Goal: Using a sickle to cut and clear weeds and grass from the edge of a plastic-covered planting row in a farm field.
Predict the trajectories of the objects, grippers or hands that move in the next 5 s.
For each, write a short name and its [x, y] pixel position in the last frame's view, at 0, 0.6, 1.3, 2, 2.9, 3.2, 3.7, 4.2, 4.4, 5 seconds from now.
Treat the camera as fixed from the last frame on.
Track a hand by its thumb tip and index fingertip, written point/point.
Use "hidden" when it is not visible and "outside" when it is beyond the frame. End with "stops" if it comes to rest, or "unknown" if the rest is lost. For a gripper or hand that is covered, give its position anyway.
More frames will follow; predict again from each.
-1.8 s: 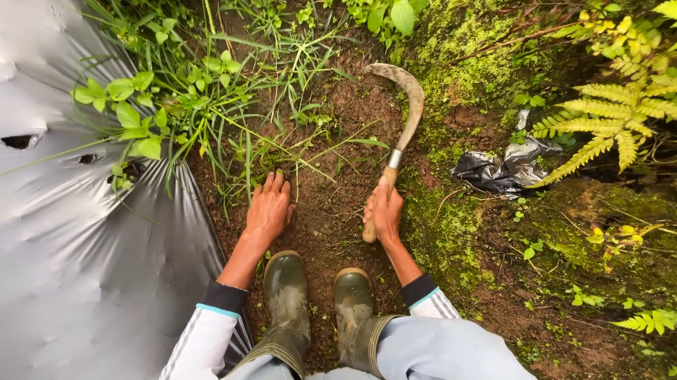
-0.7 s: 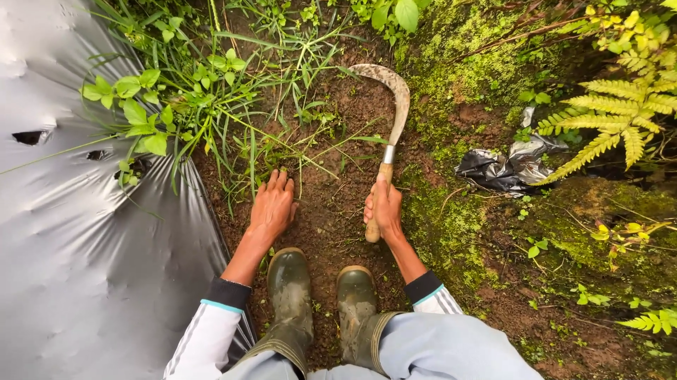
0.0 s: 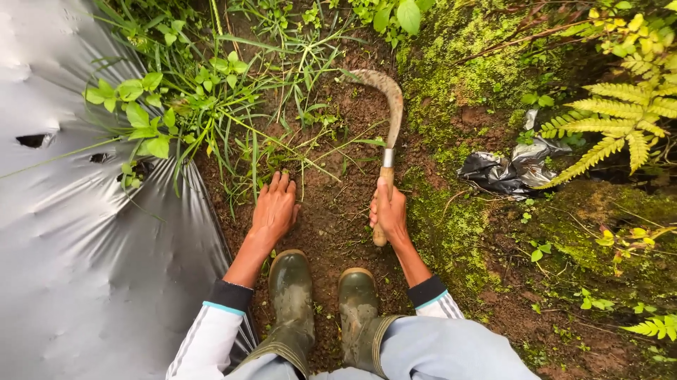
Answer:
sickle with wooden handle: [389, 150] [390, 150] [358, 180] [367, 134] [346, 122] [363, 110] [357, 122] [343, 123] [344, 122] [332, 115]
left hand: [298, 205]/[291, 182] [287, 194]/[291, 186] [311, 195]/[320, 164] [279, 195]/[279, 172] [277, 203]/[273, 174] [279, 208]/[274, 177] stops
right hand: [381, 182]/[373, 197] [384, 179]/[371, 196] [363, 214]/[353, 227] [363, 168]/[356, 180] [346, 148]/[335, 172] [360, 140]/[349, 158] [360, 152]/[353, 172] [348, 150]/[342, 170] [347, 153]/[340, 172] [335, 146]/[329, 165]

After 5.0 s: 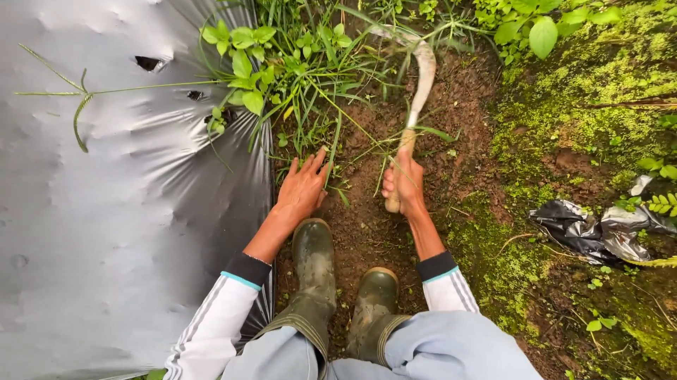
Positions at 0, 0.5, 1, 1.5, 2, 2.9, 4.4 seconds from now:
sickle with wooden handle: [413, 117] [406, 123] [377, 123] [395, 105] [389, 96] [392, 119] [361, 128]
right hand: [405, 149]/[392, 165] [402, 154]/[388, 170] [385, 159]/[381, 179] [390, 135]/[379, 151] [388, 127]/[379, 145] [391, 153]/[382, 170] [362, 162]/[353, 181]

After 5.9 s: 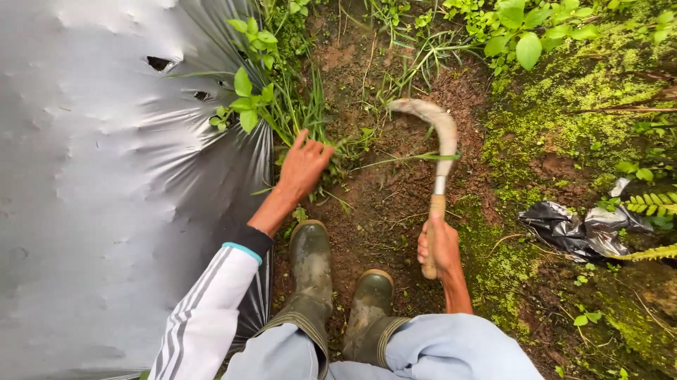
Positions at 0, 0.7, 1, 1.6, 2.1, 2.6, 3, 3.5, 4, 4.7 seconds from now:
sickle with wooden handle: [440, 179] [398, 187] [433, 138] [428, 151] [426, 135] [436, 128] [378, 161] [366, 160] [368, 158] [373, 154]
bunch of grass and weeds: [309, 125] [338, 150] [345, 148] [344, 142] [345, 139] [345, 141] [331, 154] stops
left hand: [319, 159]/[329, 151] [337, 188]/[320, 147] [338, 205]/[344, 174] [335, 186]/[316, 141] [325, 197]/[338, 160] [324, 195]/[335, 166] [311, 200]/[322, 171] [310, 199]/[317, 171] [314, 200]/[320, 171] [324, 210]/[322, 168]
right hand: [436, 213]/[422, 230] [405, 224]/[400, 240] [425, 168]/[409, 183] [424, 182]/[409, 200] [424, 168]/[410, 184] [430, 158]/[415, 174] [391, 187]/[385, 208] [376, 186]/[373, 209] [378, 183]/[374, 205] [378, 180]/[372, 201]

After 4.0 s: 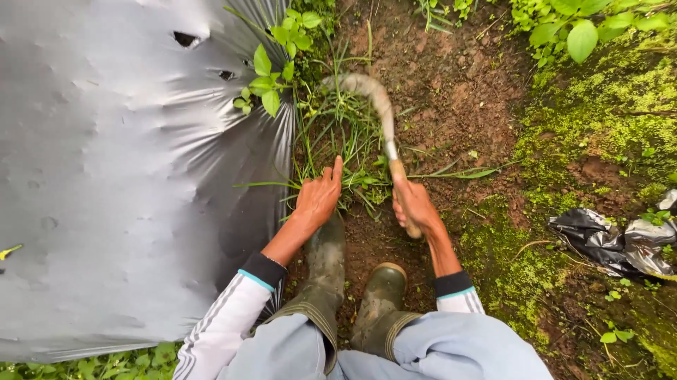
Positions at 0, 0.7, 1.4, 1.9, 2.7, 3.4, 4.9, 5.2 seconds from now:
sickle with wooden handle: [390, 149] [396, 145] [394, 137] [389, 145] [382, 145] [383, 146] [371, 125] [374, 127]
broad-leaved weed sprig: [269, 81] [269, 81] [268, 94] [272, 93] [274, 72] [284, 92] [298, 118] [274, 93]
left hand: [332, 188]/[339, 160] [341, 199]/[342, 156] [293, 112]/[287, 113] [297, 116]/[294, 120] [296, 96]/[291, 99] [299, 112]/[299, 121] [313, 158]/[317, 144] [293, 127]/[299, 117]
right hand: [399, 176]/[393, 198] [399, 172]/[392, 194] [388, 174]/[385, 195] [385, 179]/[381, 205] [382, 181]/[378, 201] [383, 182]/[382, 203] [374, 156]/[367, 182] [381, 155]/[371, 185]

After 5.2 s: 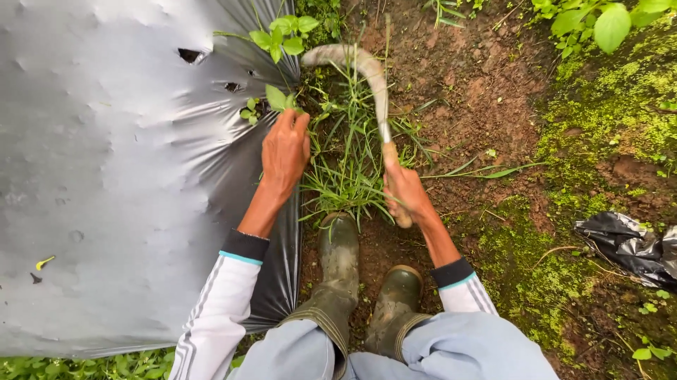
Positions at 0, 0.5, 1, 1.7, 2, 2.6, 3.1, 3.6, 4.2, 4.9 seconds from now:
sickle with wooden handle: [384, 129] [390, 151] [383, 146] [390, 129] [393, 141] [407, 138] [412, 134] [411, 135] [394, 149] [437, 151]
broad-leaved weed sprig: [279, 100] [270, 69] [266, 69] [317, 125] [322, 143] [322, 143] [322, 143] hidden hidden hidden
broad-leaved weed sprig: [282, 36] [282, 36] [282, 36] [282, 36] [282, 36] [282, 36] [294, 26] [296, 19] [311, 89] [319, 150]
small leafy seedling: [250, 111] [250, 111] [250, 111] [250, 111] [250, 111] [257, 92] hidden hidden hidden hidden
left hand: [302, 131]/[307, 122] [299, 99]/[294, 100] [297, 97]/[295, 100] [322, 171]/[336, 144] [304, 166]/[308, 146] [261, 98]/[261, 102] [278, 38]/[284, 46] [275, 48]/outside [287, 95]/[313, 92] [365, 208]/[362, 175]
right hand: [391, 157]/[383, 188] [394, 182]/[390, 208] [383, 179]/[386, 202] [391, 161]/[379, 184] [397, 172]/[387, 196] [410, 173]/[399, 197] [411, 173]/[404, 195] [409, 173]/[403, 194] [398, 182]/[401, 206] [433, 182]/[420, 203]

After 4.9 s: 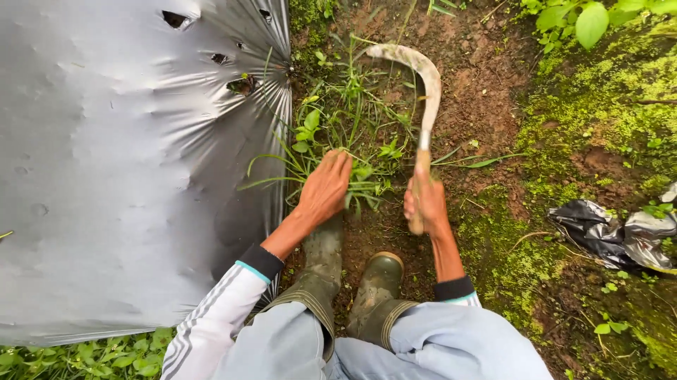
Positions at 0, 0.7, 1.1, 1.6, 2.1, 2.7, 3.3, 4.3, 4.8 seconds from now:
sickle with wooden handle: [425, 136] [410, 130] [430, 120] [409, 155] [401, 167] [412, 174] [435, 184] [402, 205] [415, 176]
bunch of grass and weeds: [344, 146] [345, 138] [345, 138] [344, 142] [344, 143] [366, 131] [372, 162] [361, 163] [371, 121]
left hand: [351, 192]/[350, 159] [342, 163]/[311, 133] [345, 178]/[345, 154] [340, 200]/[325, 148] [333, 185]/[349, 171] [337, 142]/[370, 89] [374, 205]/[358, 178] [363, 166]/[368, 152] [363, 129]/[374, 107]
right hand: [420, 166]/[406, 187] [410, 162]/[403, 182] [422, 152]/[413, 172] [412, 186]/[407, 207] [410, 197]/[410, 217] [418, 209]/[420, 221] [428, 214]/[412, 229] [408, 235]/[410, 255] [422, 211]/[429, 234]

